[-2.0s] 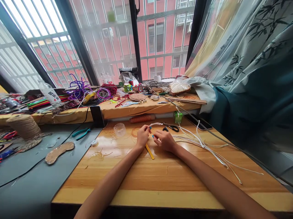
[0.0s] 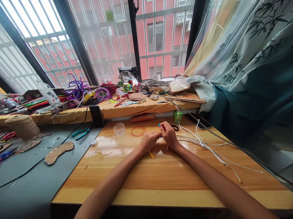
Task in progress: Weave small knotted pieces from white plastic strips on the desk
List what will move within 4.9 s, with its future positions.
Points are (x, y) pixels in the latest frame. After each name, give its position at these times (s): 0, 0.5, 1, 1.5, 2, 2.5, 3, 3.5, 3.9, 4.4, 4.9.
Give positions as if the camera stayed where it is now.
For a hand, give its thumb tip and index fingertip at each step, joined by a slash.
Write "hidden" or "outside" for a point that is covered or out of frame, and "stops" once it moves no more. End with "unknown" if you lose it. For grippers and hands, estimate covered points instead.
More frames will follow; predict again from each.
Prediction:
white plastic strip knotwork: (161, 128) (159, 130) (154, 126) (149, 123) (148, 123) (150, 124) (150, 124) (150, 125) (150, 125) (154, 127) hidden
left hand: (158, 137)/(161, 139) (156, 133)/(161, 132) (152, 127)/(154, 127) (148, 124)/(150, 126) (147, 124)/(149, 125) (149, 126)/(151, 128) (149, 126)/(151, 129) (149, 126)/(151, 128) (148, 127)/(151, 128) (152, 130)/(155, 130) (154, 134)/(156, 136)
right hand: (160, 126)/(160, 129) (158, 128)/(159, 131) (155, 129)/(156, 133) (154, 130)/(154, 134) (152, 135)/(151, 137) (153, 134)/(153, 135) (153, 134)/(152, 136) (155, 133)/(154, 135) (155, 132)/(154, 134) (153, 136)/(151, 137) (155, 134)/(152, 136)

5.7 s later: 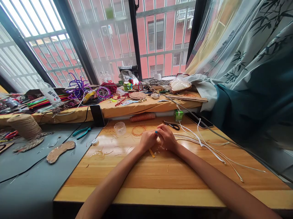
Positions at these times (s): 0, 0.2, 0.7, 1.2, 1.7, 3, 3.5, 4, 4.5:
white plastic strip knotwork: hidden hidden hidden (162, 133) (162, 132) (155, 124) (149, 121) stops
left hand: (156, 134)/(157, 137) (157, 134)/(158, 136) (158, 135)/(158, 137) (160, 135)/(162, 135) (158, 133)/(161, 133) (154, 126)/(155, 127) (150, 123)/(151, 125) stops
right hand: (157, 132)/(156, 134) (158, 131)/(156, 134) (157, 130)/(157, 133) (159, 126)/(159, 132) (160, 126)/(157, 130) (158, 127)/(157, 131) (155, 130)/(154, 134) (155, 134)/(154, 136) (156, 132)/(155, 134)

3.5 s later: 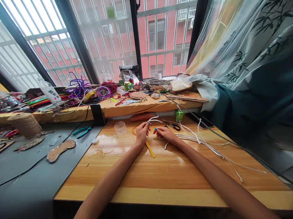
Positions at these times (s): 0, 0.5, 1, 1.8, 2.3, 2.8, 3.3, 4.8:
white plastic strip knotwork: (150, 121) (150, 122) (151, 122) (153, 123) (153, 124) (156, 126) (157, 128) hidden
left hand: (150, 123)/(151, 125) (150, 124)/(151, 126) (151, 124)/(152, 126) (152, 125)/(153, 126) (153, 125)/(154, 127) (154, 128)/(158, 128) (157, 130)/(158, 135) (159, 135)/(161, 135)
right hand: (155, 130)/(154, 134) (155, 134)/(154, 136) (156, 132)/(155, 134) (157, 131)/(155, 133) (157, 130)/(155, 133) (157, 131)/(155, 134) (158, 130)/(156, 132) (160, 127)/(163, 133)

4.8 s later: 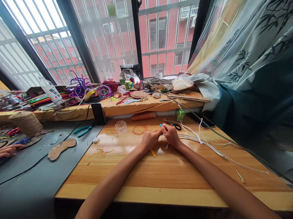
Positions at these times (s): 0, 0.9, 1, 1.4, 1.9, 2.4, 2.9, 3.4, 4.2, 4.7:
white plastic strip knotwork: hidden hidden hidden hidden hidden hidden (165, 134) (163, 132) (158, 125) (155, 123)
left hand: (160, 134)/(161, 134) (160, 137)/(164, 136) (161, 136)/(164, 136) (162, 136)/(165, 135) (163, 137)/(165, 137) (163, 137)/(166, 137) (162, 136)/(166, 134) (160, 133)/(164, 132) (155, 126)/(157, 126) (154, 124)/(156, 124)

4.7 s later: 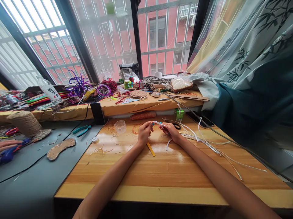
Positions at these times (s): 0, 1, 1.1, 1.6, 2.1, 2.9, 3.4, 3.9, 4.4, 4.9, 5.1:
left hand: (153, 124)/(155, 123) (150, 121)/(152, 122) (150, 121)/(152, 122) (148, 121)/(149, 124) (148, 121)/(149, 124) (150, 122)/(151, 126) (152, 124)/(154, 126) (151, 124)/(154, 126) stops
right hand: (161, 125)/(159, 128) (159, 125)/(157, 130) (158, 125)/(157, 130) (155, 131)/(155, 136) (154, 133)/(155, 136) (155, 131)/(156, 133) (157, 129)/(157, 131) (158, 129)/(157, 130) stops

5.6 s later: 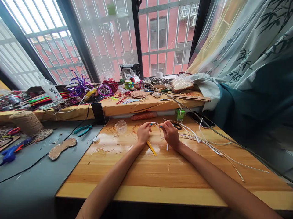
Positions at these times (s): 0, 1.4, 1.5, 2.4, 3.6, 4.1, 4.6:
white plastic strip knotwork: (154, 123) (162, 126) (162, 126) (160, 128) stops
left hand: (151, 124)/(153, 124) (159, 130)/(161, 128) (158, 129)/(160, 128) (155, 132)/(159, 131) (157, 127)/(156, 130) (157, 129)/(159, 129) (156, 130)/(160, 129)

